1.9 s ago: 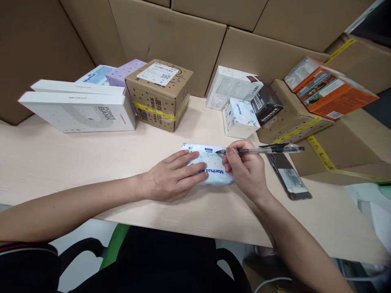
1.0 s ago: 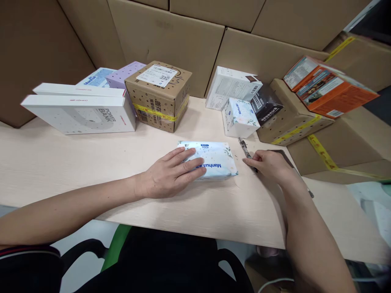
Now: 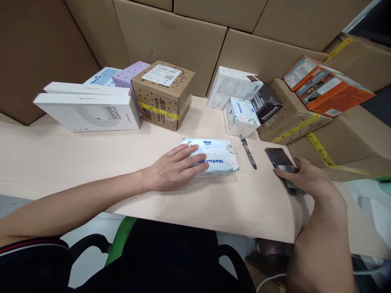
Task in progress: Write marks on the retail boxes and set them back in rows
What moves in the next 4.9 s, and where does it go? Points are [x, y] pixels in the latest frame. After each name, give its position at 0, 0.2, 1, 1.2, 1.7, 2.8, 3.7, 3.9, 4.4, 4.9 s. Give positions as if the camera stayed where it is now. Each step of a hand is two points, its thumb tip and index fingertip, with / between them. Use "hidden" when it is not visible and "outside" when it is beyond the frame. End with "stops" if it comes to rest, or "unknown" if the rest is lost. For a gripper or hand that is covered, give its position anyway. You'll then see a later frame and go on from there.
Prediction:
floral Manhua tissue pack: [210, 156] [210, 156] [210, 156] [210, 156] [210, 156] [210, 156] [171, 144] [158, 136] [159, 126] [156, 124]
smartphone in a clear case: [285, 170] [287, 169] hidden [237, 166] [220, 173] [217, 171] [288, 164] [285, 172] [281, 167] [297, 176]
left hand: [194, 173]/[207, 167] [193, 173]/[206, 165] [191, 164]/[204, 156] [192, 165]/[204, 156] [193, 166]/[200, 158] [192, 166]/[200, 158] [151, 153]/[178, 147] [142, 143]/[163, 141] [146, 130]/[159, 127] [189, 170]/[186, 174]
right hand: [273, 167]/[291, 159] [278, 165]/[299, 156] [272, 129]/[231, 132] [252, 139]/[211, 147] [230, 150]/[200, 159] [233, 148]/[203, 154] [288, 166]/[297, 158] [280, 170]/[298, 159] [275, 171]/[287, 162] [229, 121]/[250, 113]

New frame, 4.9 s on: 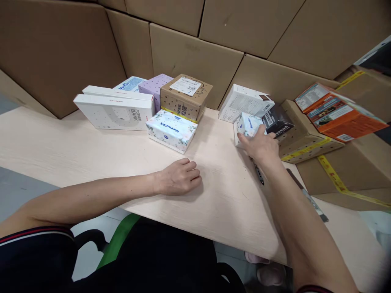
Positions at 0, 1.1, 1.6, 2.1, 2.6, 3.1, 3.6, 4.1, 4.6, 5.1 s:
floral Manhua tissue pack: [249, 130] [228, 154] [226, 157] [229, 158] [225, 159] [228, 158] [228, 160] [228, 160] [232, 168] [232, 167]
black and clear pen: [257, 170] [257, 170] [257, 170] [257, 170] [257, 170] [257, 170] [257, 170] [287, 155] [284, 158] [282, 159]
left hand: [198, 176]/[194, 180] [199, 162]/[204, 148] [197, 159]/[204, 148] [195, 166]/[204, 152] [198, 160]/[204, 150] [197, 167]/[204, 142] [198, 171]/[211, 153] [199, 175]/[214, 162] [203, 181]/[220, 170] [202, 179]/[217, 170]
right hand: [240, 134]/[262, 129] [246, 160]/[246, 152] [252, 155]/[239, 158] [266, 153]/[250, 159] [251, 154]/[238, 158] [267, 151]/[250, 159] [259, 159]/[263, 160] [275, 154]/[280, 159] [258, 148]/[253, 145] [247, 151]/[246, 159]

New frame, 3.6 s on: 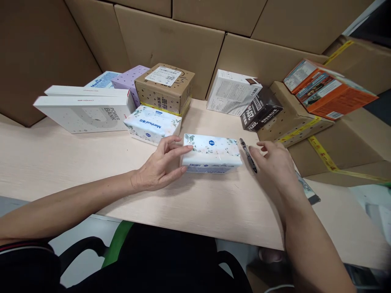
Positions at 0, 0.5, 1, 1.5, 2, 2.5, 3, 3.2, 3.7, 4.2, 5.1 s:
floral Manhua tissue pack: [211, 153] [212, 153] [218, 161] [218, 160] [218, 160] [218, 160] [220, 159] [216, 156] [215, 154] [191, 147] [191, 147]
black and clear pen: [248, 155] [275, 141] [268, 145] [267, 146] [263, 146] [268, 144] [254, 152] [251, 151] [253, 150] [260, 152] [260, 152]
smartphone in a clear case: [307, 189] [307, 189] [307, 189] [307, 189] [307, 189] [307, 189] [307, 189] [307, 189] [307, 189] [286, 179] hidden
left hand: [183, 168]/[194, 148] [186, 172]/[199, 157] [190, 178]/[205, 164] [190, 175]/[203, 165] [190, 175]/[202, 165] [190, 175]/[202, 164] [189, 174]/[201, 163] [186, 170]/[199, 159] [185, 168]/[199, 156] [185, 167]/[199, 154] [186, 164]/[198, 152]
right hand: [249, 147]/[253, 148] [263, 141]/[269, 146] [242, 137]/[237, 134] [231, 142]/[232, 150] [228, 145]/[229, 153] [233, 139]/[233, 149] [245, 155]/[255, 163] [242, 153]/[256, 161] [254, 146]/[266, 155] [279, 180]/[291, 172] [317, 142]/[268, 133]

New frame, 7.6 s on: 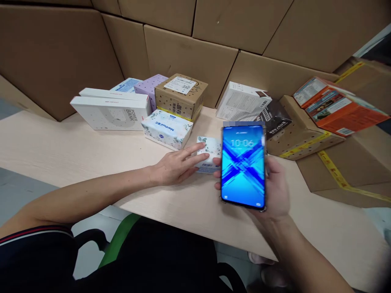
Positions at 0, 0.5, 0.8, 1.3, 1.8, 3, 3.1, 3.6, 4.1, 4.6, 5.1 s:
floral Manhua tissue pack: [211, 155] [222, 156] [225, 167] [183, 106] [162, 105] stops
smartphone in a clear case: [243, 166] [296, 184] [294, 188] [296, 190] stops
white Su-per Meal box: [242, 103] [242, 103] [242, 103] [242, 103] [242, 103] [228, 125] [223, 134] [223, 148] [220, 145] [229, 148] [239, 139]
left hand: [194, 167]/[206, 155] [199, 169]/[205, 159] [197, 170]/[208, 163] [151, 110]/[156, 100] [135, 99]/[138, 90] [188, 168]/[193, 169] [189, 166]/[199, 161] [192, 168]/[204, 148] [192, 168]/[203, 148] [201, 156]/[210, 153] [202, 150]/[208, 140]
right hand: [262, 151]/[227, 150] [292, 185]/[305, 179] [288, 193]/[299, 184] [288, 185]/[299, 179] [266, 145]/[276, 136] [233, 138]/[240, 121] [228, 150]/[233, 132] [219, 171]/[221, 151] [230, 170]/[234, 151] [249, 153]/[241, 160] [250, 157]/[258, 146]

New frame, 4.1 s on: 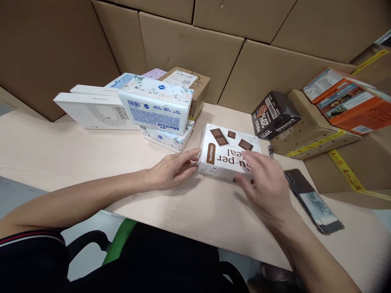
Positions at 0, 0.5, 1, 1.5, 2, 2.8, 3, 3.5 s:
white Su-per Meal box: [229, 152] [235, 152] [244, 142] [245, 144] [250, 155] [240, 158] [244, 160] [241, 158]
left hand: [194, 170]/[205, 150] [203, 159]/[212, 154] [205, 151]/[210, 139] [204, 151]/[208, 139] [207, 147]/[210, 139] [209, 170]/[222, 151] [212, 181]/[225, 160] [211, 170]/[216, 149]
right hand: [235, 173]/[239, 152] [255, 154]/[245, 160] [256, 158]/[265, 146] [271, 154]/[271, 148] [274, 151]/[275, 152] [259, 164]/[251, 172] [269, 157]/[269, 165] [267, 161]/[270, 154]

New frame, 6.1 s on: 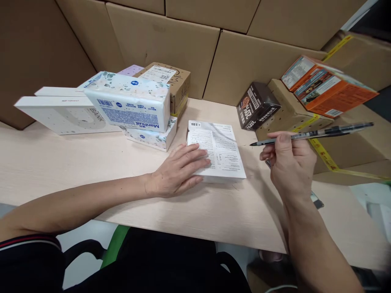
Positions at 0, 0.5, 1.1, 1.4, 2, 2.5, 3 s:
black and clear pen: [312, 134] [255, 143] [252, 144] [252, 144] [248, 154] [243, 152] [243, 152]
smartphone in a clear case: [316, 199] [316, 199] [316, 199] [316, 199] [316, 199] [316, 199] [291, 183]
left hand: [199, 178]/[208, 163] [199, 179]/[209, 165] [199, 179]/[209, 165] [199, 179]/[209, 165] [199, 179]/[209, 165] [200, 179]/[207, 165] [198, 168]/[206, 155]
right hand: [280, 132]/[266, 136] [226, 141]/[232, 144] [225, 144]/[227, 149] [224, 144]/[227, 148] [241, 157]/[250, 163] [259, 148]/[270, 155] [278, 180]/[291, 167]

